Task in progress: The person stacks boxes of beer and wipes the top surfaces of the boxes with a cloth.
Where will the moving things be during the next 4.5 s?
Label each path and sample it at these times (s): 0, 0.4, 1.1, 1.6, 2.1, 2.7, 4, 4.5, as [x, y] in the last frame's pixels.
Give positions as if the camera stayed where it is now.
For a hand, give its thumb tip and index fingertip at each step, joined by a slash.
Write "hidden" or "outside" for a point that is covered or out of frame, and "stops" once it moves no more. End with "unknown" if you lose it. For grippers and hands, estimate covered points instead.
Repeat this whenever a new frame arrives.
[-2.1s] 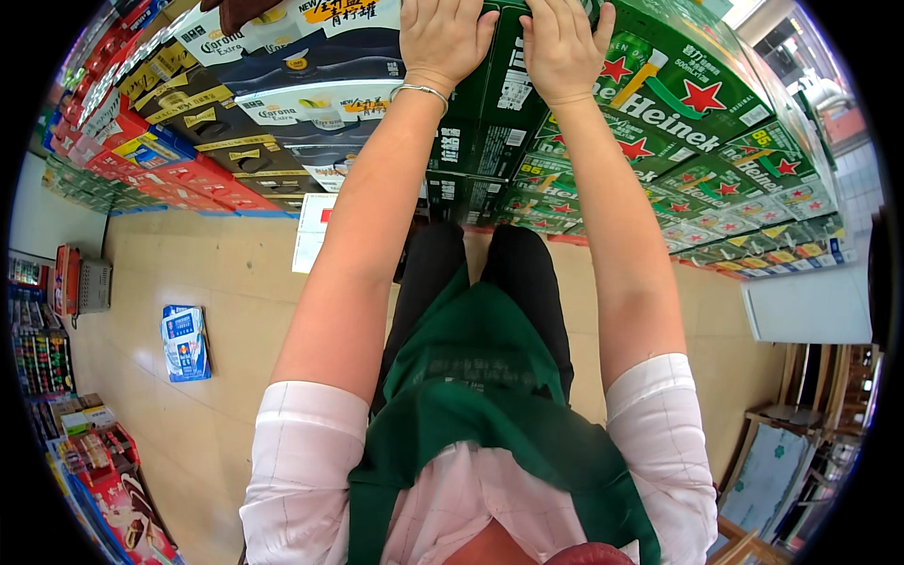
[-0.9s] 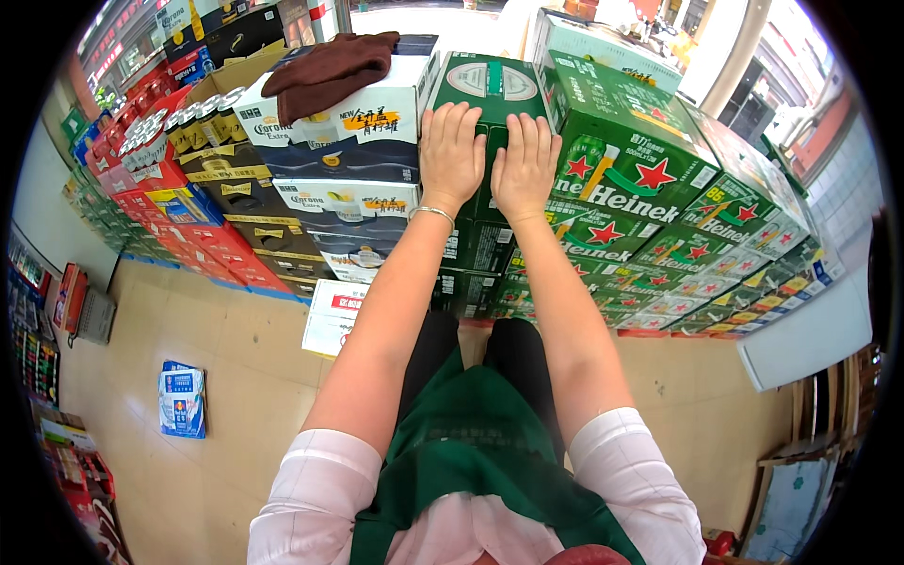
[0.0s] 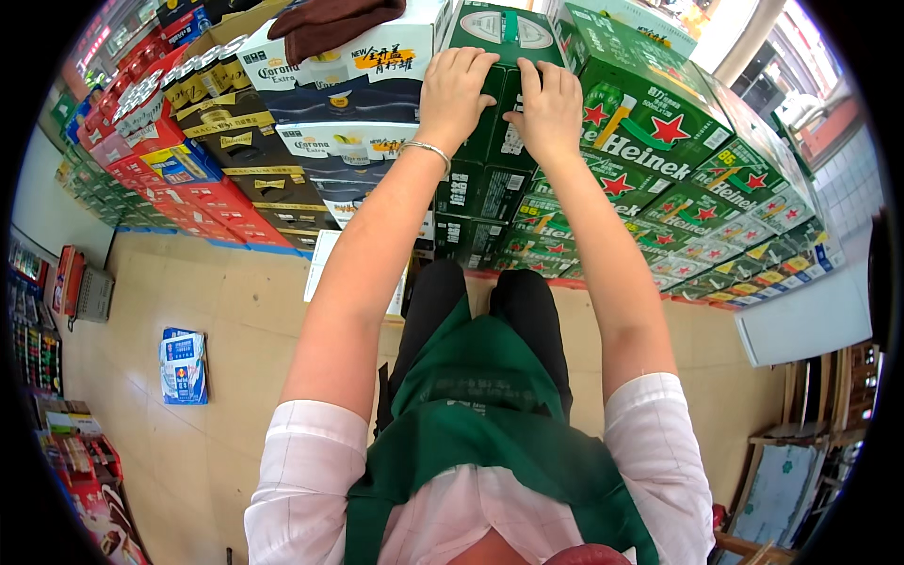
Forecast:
left hand: [488, 97]/[496, 58] [486, 91]/[493, 56] [501, 70]/[488, 60] [504, 48]/[477, 48] [496, 75]/[483, 54] [502, 57]/[480, 53] [506, 68]/[482, 55] [500, 66]/[485, 54]
right hand: [514, 113]/[523, 63] [512, 104]/[521, 59] [500, 95]/[522, 58] [506, 62]/[522, 65] [517, 70]/[522, 59] [514, 72]/[520, 59] [524, 68]/[528, 58] [522, 67]/[527, 57]

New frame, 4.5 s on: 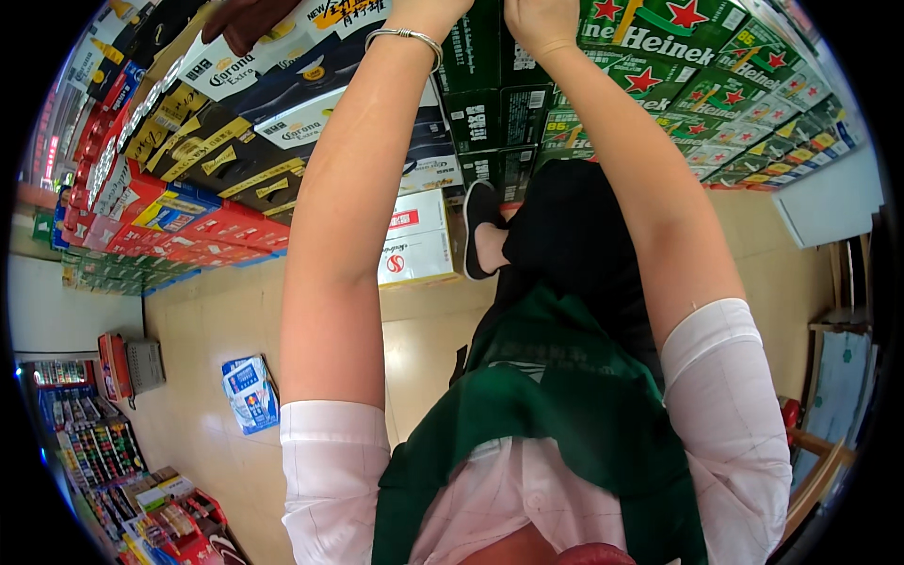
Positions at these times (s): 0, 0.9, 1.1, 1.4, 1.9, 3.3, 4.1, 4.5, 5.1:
brown cloth: [251, 20] [251, 20] [251, 20] [251, 20] [251, 20] outside outside outside outside
left hand: outside [492, 9]/outside [490, 19]/outside [493, 39]/outside [497, 31]/outside [238, 28]/[244, 7] outside unknown
right hand: outside outside outside [503, 31]/outside [500, 12]/outside outside outside unknown

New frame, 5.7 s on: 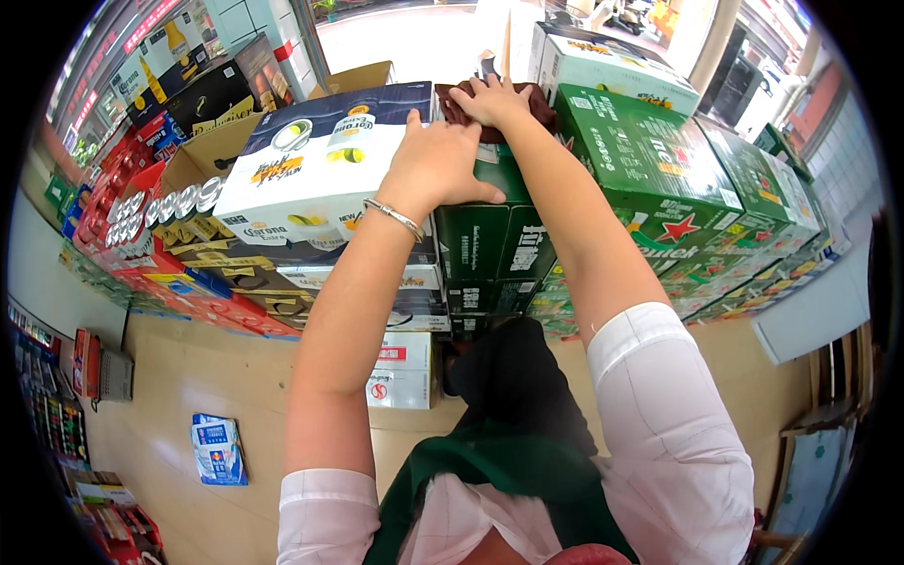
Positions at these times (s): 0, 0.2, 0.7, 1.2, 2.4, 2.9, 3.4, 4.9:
brown cloth: [494, 110] [515, 120] [515, 178] [508, 109] [502, 284] [577, 211] [592, 216] [519, 158]
left hand: [497, 194]/[469, 134] [506, 145]/[470, 90] [483, 96]/[457, 82] [479, 94]/[458, 84] [520, 168]/[501, 140] [505, 194]/[506, 174] [514, 205]/[507, 178] [509, 209]/[498, 186]
right hand: [455, 96]/[474, 74] [454, 128]/[468, 98] [459, 156]/[468, 128] [463, 92]/[476, 77] [489, 302]/[474, 289] [562, 234]/[547, 213] [566, 228]/[562, 208] [484, 138]/[495, 138]

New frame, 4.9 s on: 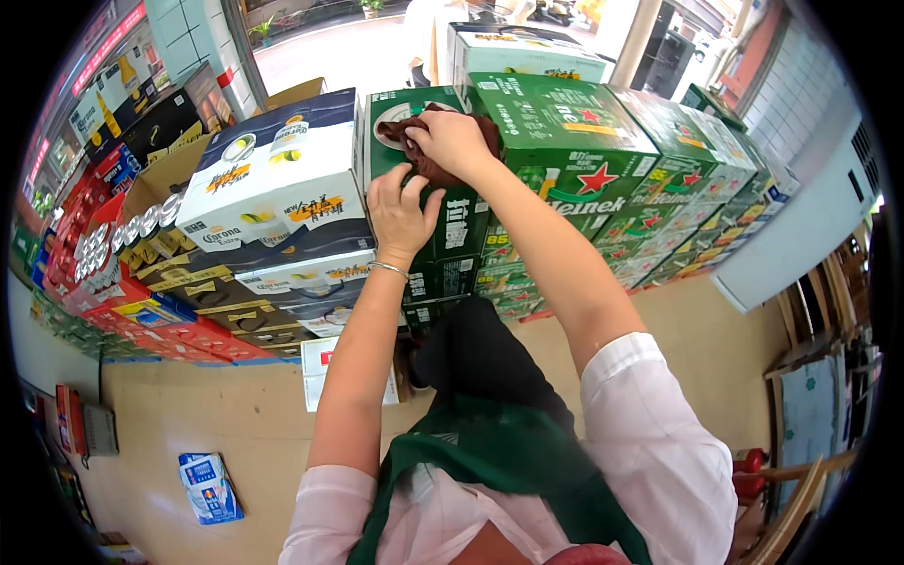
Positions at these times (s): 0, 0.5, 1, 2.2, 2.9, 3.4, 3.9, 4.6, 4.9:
brown cloth: [445, 145] [625, 56] [535, 98] [555, 203] [543, 237] [475, 215] [444, 271] [437, 233] [312, 204]
left hand: [439, 190]/[425, 169] [515, 170]/[491, 129] [554, 154]/[535, 132] [532, 147]/[531, 131] [534, 158]/[526, 128] [438, 148]/[445, 127] [457, 171]/[450, 138] [251, 163]/[247, 158] [242, 169]/[246, 170]
right hand: [410, 131]/[422, 130] [619, 32]/[609, 25] [516, 86]/[498, 73] [525, 220]/[521, 191] [552, 230]/[573, 227] [451, 240]/[452, 207] [436, 283]/[417, 279] [444, 251]/[438, 240] [320, 223]/[303, 210]

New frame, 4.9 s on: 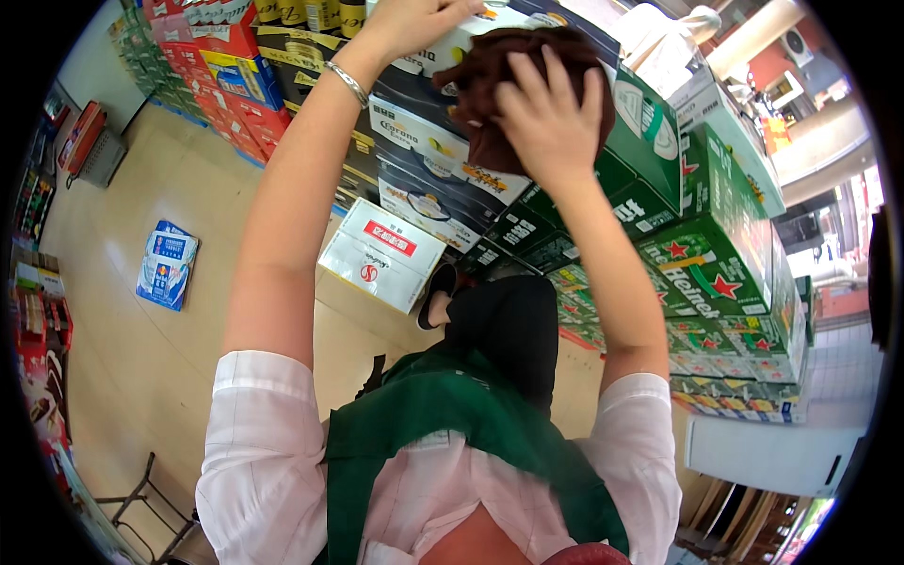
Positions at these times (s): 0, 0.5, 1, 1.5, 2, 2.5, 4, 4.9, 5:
brown cloth: [523, 96] [446, 158] [499, 147] [525, 75] [472, 34] [615, 126] [638, 100] [632, 93] [629, 92]
left hand: [479, 10]/[473, 15] [479, 14]/[479, 9] [464, 21]/[470, 11] [502, 130]/[482, 88] [458, 135]/[461, 111] [550, 49]/[536, 21] [552, 35]/[540, 8] [570, 23]/outside [564, 18]/outside
right hand: [513, 117]/[512, 93] [440, 182]/[417, 159] [499, 176]/[479, 155] [500, 80]/[481, 19] [451, 14]/outside [646, 115]/[641, 102] [624, 78]/[633, 78] [616, 73]/[629, 76] [613, 71]/[627, 75]

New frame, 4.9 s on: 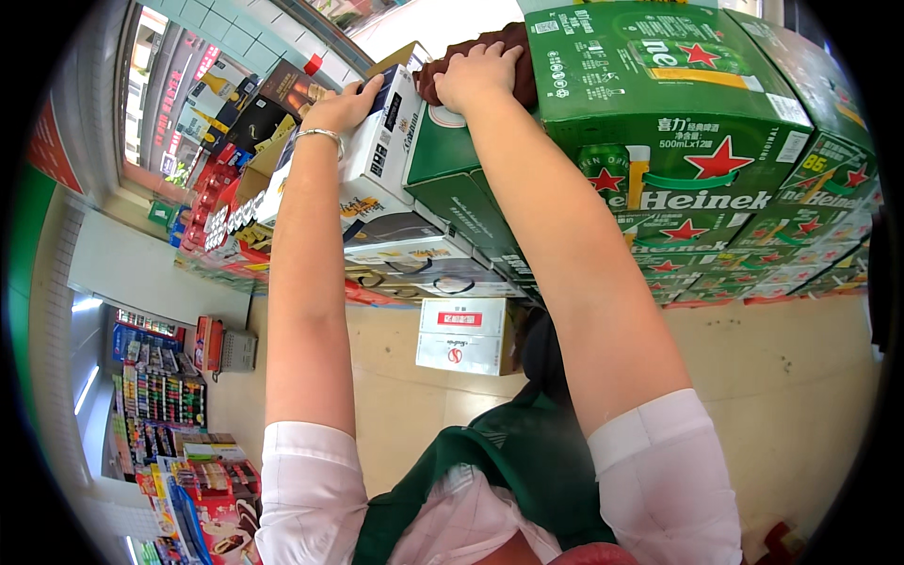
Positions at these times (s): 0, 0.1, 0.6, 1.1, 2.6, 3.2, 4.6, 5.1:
brown cloth: [480, 68] [477, 70] [468, 72] [469, 73] [452, 111] [530, 242] [494, 61] [485, 119]
left hand: [378, 85]/[356, 82] [373, 87]/[354, 85] [373, 87]/[371, 75] [387, 80]/[374, 79] [334, 180]/[325, 166] stops
right hand: [442, 75]/[466, 57] [438, 77]/[463, 58] [436, 78]/[460, 56] [437, 82]/[458, 59] [445, 107]/[470, 91] [521, 262]/[514, 241] [462, 61]/[471, 43] [448, 127]/[455, 96]

